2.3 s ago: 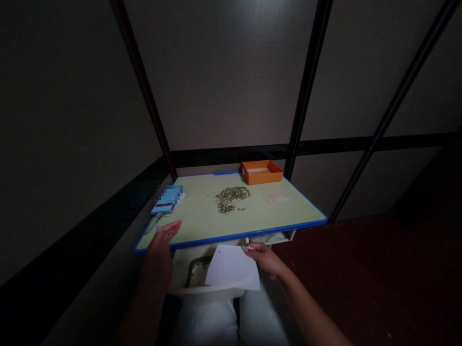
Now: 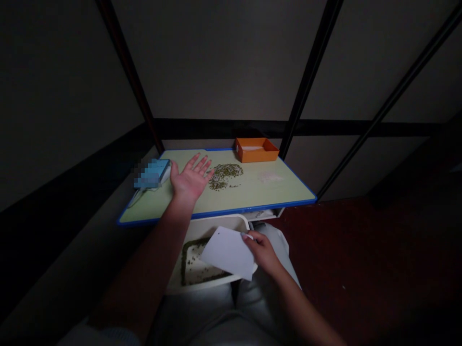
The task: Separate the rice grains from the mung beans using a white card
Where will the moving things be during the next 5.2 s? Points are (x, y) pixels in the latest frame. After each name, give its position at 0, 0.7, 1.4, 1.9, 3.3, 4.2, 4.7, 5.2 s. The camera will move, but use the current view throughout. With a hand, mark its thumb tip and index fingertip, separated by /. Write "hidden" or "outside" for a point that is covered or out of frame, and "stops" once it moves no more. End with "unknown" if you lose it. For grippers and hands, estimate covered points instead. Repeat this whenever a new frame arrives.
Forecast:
white card: (229, 252) (229, 248) (239, 235) (232, 242) (234, 239) (258, 184) (257, 181) (253, 178)
left hand: (174, 155)/(198, 154) (172, 152)/(202, 150) (206, 151)/(213, 154) (205, 164)/(206, 165) (217, 176)/(213, 171) (207, 175)/(202, 172) stops
right hand: (242, 236)/(249, 247) (244, 230)/(251, 242) (254, 222)/(260, 233) (245, 226)/(252, 238) (247, 223)/(247, 230) (274, 175)/(271, 182) (273, 172)/(270, 178) (267, 168)/(265, 175)

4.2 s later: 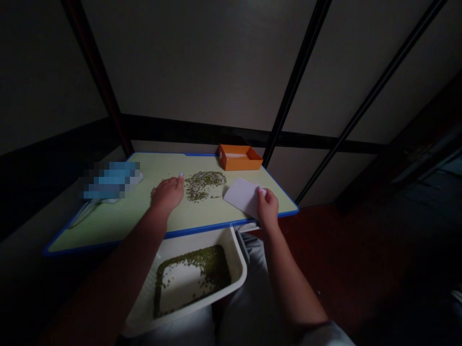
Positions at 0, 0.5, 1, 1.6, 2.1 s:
white card: (243, 197) (241, 193) (238, 190) (238, 192) (232, 256)
right hand: (260, 187)/(257, 194) (258, 184)/(255, 190) (252, 179)/(250, 186) (255, 181)/(253, 187) (244, 232)/(245, 238)

